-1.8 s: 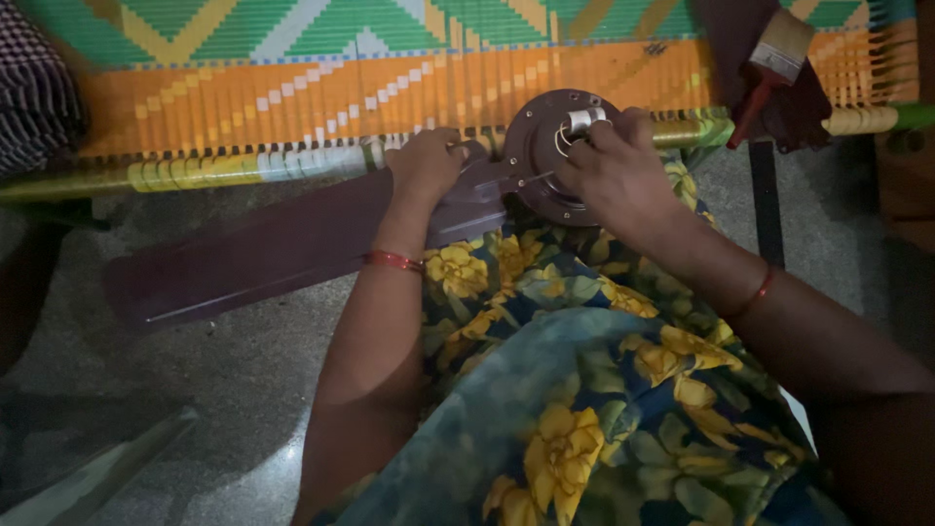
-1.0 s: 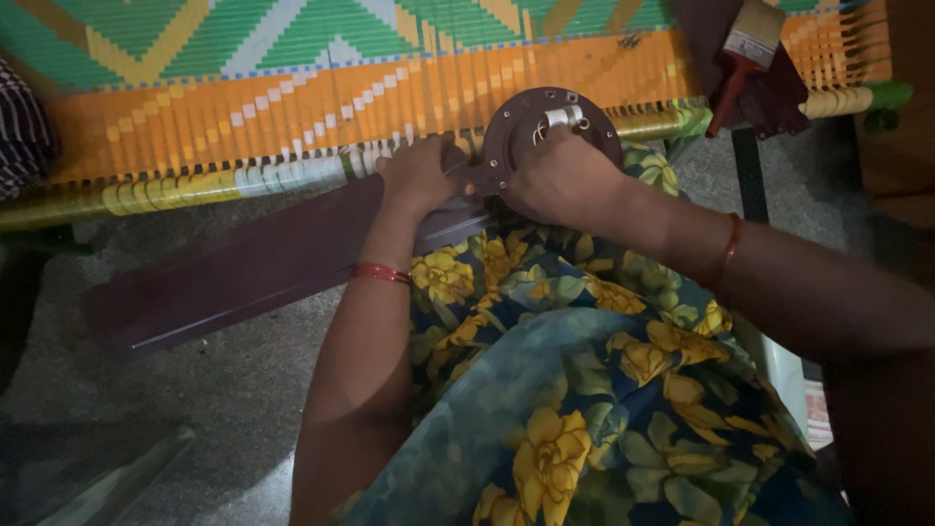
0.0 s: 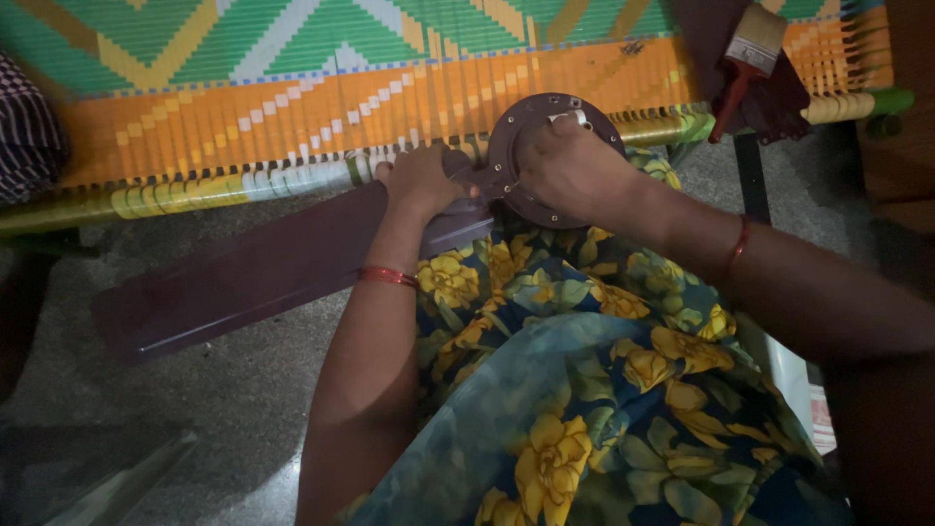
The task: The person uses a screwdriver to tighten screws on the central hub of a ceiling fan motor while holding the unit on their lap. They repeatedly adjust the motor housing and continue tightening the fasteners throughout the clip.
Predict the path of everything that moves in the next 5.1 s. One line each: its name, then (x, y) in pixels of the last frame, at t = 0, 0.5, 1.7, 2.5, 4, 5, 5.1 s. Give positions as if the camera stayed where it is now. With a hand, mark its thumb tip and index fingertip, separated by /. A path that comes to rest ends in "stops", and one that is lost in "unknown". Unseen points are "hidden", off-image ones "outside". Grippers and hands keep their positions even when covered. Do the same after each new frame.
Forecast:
black-handled screwdriver: (527, 181) (526, 185) (527, 184) (531, 183) (548, 213) (546, 204) (551, 201)
left hand: (476, 196)/(447, 154) (479, 194)/(441, 160) (474, 194)/(444, 157) (472, 191)/(443, 158) outside outside outside
right hand: (553, 182)/(552, 173) (546, 190)/(553, 183) (550, 188)/(556, 185) (521, 198)/(551, 185) (577, 243)/(554, 209) (573, 232)/(551, 196) (568, 225)/(555, 195)

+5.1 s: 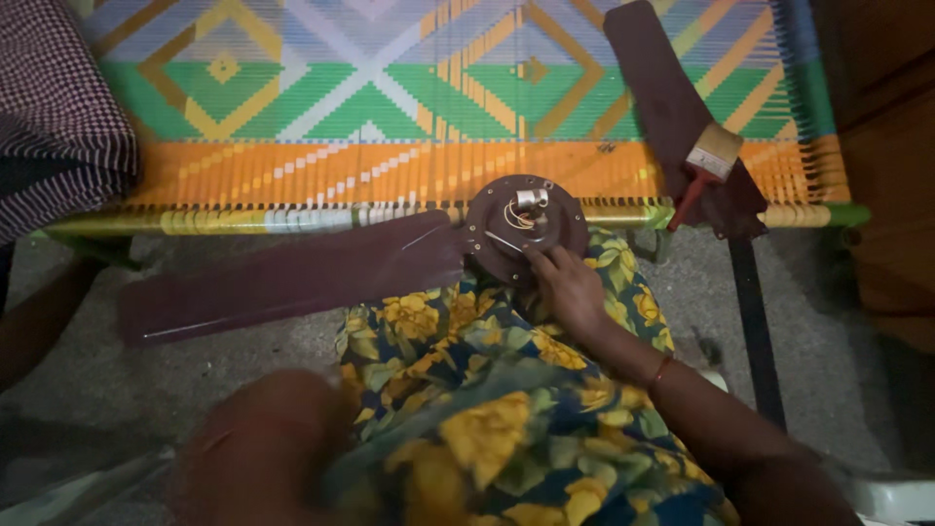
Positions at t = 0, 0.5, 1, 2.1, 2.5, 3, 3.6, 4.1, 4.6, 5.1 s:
black-handled screwdriver: (524, 251) (534, 254) (531, 239) (508, 233) (517, 228) (520, 232) (524, 238) (522, 213) (517, 211) (507, 208)
left hand: (591, 523)/(619, 506) (406, 193)/(409, 159) (467, 258)/(464, 211) (470, 262)/(443, 201) (463, 258)/(446, 210) (464, 259)/(443, 201) (466, 253)/(444, 199) (466, 258)/(446, 203) stops
right hand: (539, 273)/(528, 247) (540, 268)/(545, 251) (545, 250)/(540, 234) (510, 243)/(495, 224) (513, 237)/(509, 217) (505, 238)/(525, 219) (512, 230)/(533, 213) (537, 212)/(542, 199) (530, 212)/(535, 202) (503, 217)/(509, 201)

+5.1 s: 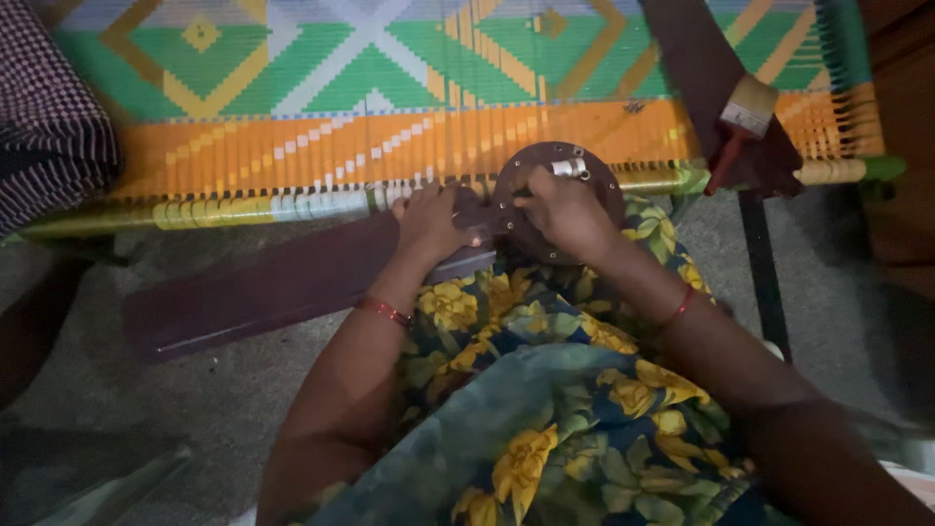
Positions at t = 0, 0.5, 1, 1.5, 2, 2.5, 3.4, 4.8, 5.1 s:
black-handled screwdriver: (524, 193) (528, 197) (531, 195) (530, 193) (540, 192) (691, 211) (639, 173) (584, 256) (595, 255)
left hand: (477, 244)/(456, 187) (476, 247)/(459, 188) (478, 248)/(456, 186) (477, 244)/(459, 187) (480, 242)/(457, 182) (464, 219)/(443, 176) (502, 223)/(511, 196) (570, 179)/(580, 167) (569, 185)/(575, 180)
right hand: (520, 203)/(526, 185) (520, 202)/(531, 182) (518, 200)/(533, 180) (533, 195)/(533, 184) (534, 184)/(546, 176) (703, 167)/(693, 160) (680, 180)/(684, 186) (594, 277)/(587, 253) (606, 269)/(597, 247)

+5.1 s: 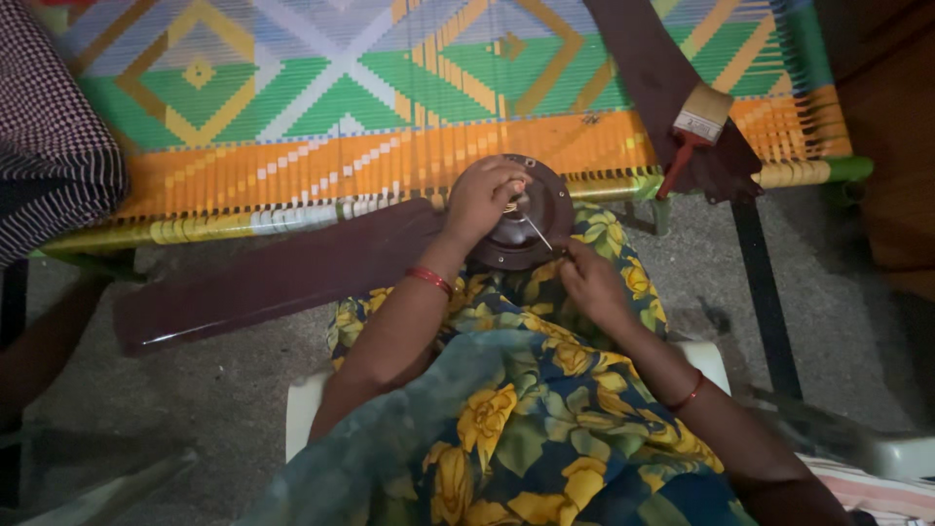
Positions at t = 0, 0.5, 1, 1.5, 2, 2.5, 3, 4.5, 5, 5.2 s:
black-handled screwdriver: (554, 250) (554, 246) (551, 245) (551, 246) (549, 245) (546, 243) (542, 238) (537, 235) (535, 227) (534, 224)
left hand: (521, 185)/(527, 180) (518, 184)/(524, 179) (513, 180)/(518, 178) (515, 183)/(514, 176) (515, 184)/(516, 176) (515, 189)/(516, 180) (514, 189)/(516, 181) (501, 177)/(503, 171) stops
right hand: (564, 262)/(556, 242) (563, 254)/(553, 235) (560, 253)/(552, 234) (545, 262)/(552, 241) (547, 256)/(549, 231) (550, 258)/(545, 231) (545, 254)/(542, 227) (542, 257)/(540, 228) (548, 262)/(537, 222) (547, 258)/(535, 218)

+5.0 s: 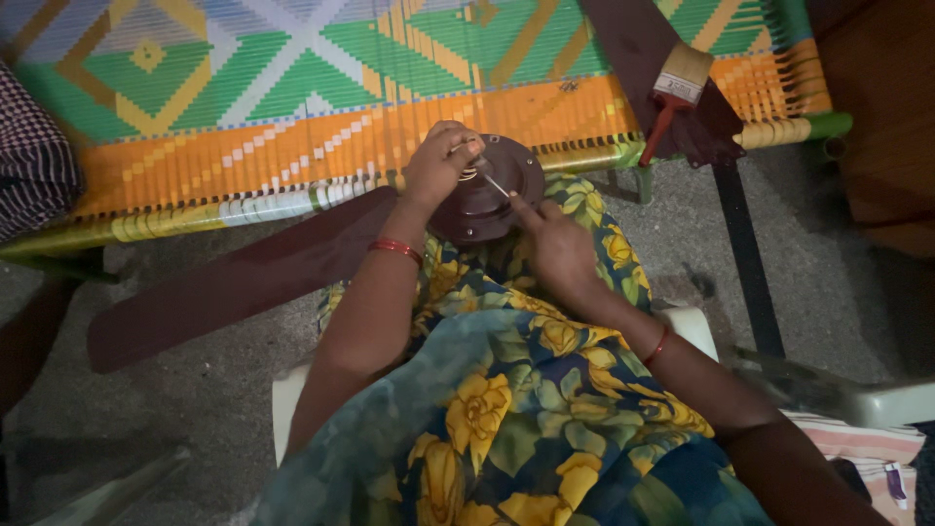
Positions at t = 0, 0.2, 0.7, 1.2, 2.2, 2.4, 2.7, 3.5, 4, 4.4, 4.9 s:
black-handled screwdriver: (514, 200) (513, 197) (510, 197) (513, 201) (514, 199) (515, 199) (514, 200) (521, 202) (523, 205) (522, 208) (529, 219)
left hand: (475, 146)/(479, 144) (473, 145)/(478, 142) (476, 147)/(476, 140) (479, 148)/(480, 144) (481, 151)/(483, 145) (482, 149)/(484, 146) (482, 150)/(483, 146) (481, 196)/(485, 149) (481, 183)/(484, 149) stops
right hand: (530, 236)/(516, 195) (528, 232)/(513, 191) (536, 234)/(511, 194) (535, 233)/(511, 195) (533, 236)/(513, 193) (526, 250)/(514, 197) (534, 242)/(512, 194) (541, 238)/(519, 195) (543, 240)/(521, 196) (529, 226)/(521, 200) (532, 207)/(514, 206)

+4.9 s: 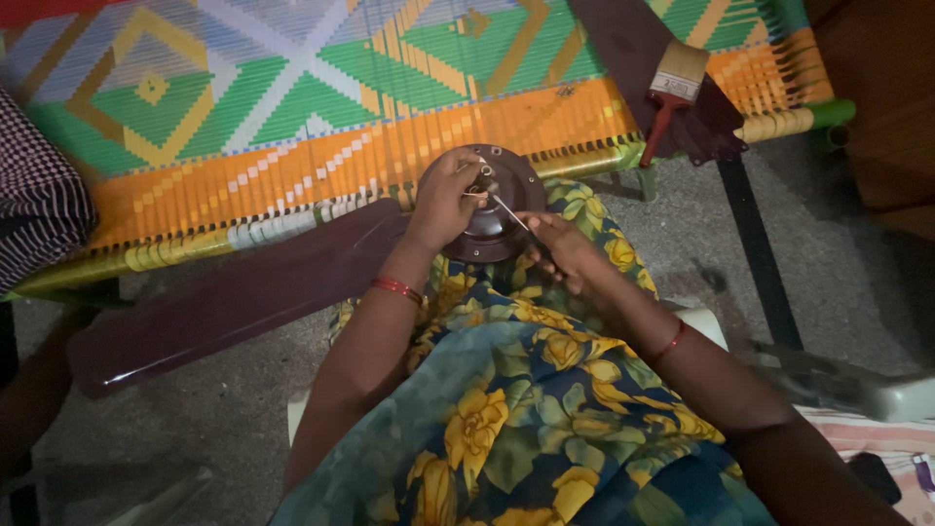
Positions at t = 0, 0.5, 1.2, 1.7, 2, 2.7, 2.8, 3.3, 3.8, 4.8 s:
black-handled screwdriver: (530, 231) (530, 220) (533, 226) (529, 223) (529, 223) (528, 230) (530, 230) (526, 228) (530, 226) (571, 202)
left hand: (482, 200)/(483, 168) (483, 200)/(481, 168) (480, 199)/(482, 166) (481, 200)/(483, 166) (485, 197)/(483, 167) (482, 199)/(484, 167) (481, 198)/(484, 166) (479, 195)/(483, 168) (479, 193)/(482, 170) (469, 195)/(454, 146)
right hand: (532, 219)/(514, 219) (544, 239)/(534, 211) (523, 238)/(533, 220) (533, 238)/(531, 221) (534, 240)/(529, 217) (518, 234)/(525, 230) (519, 242)/(529, 224) (522, 228)/(519, 221) (529, 233)/(535, 226) (558, 211)/(559, 208)

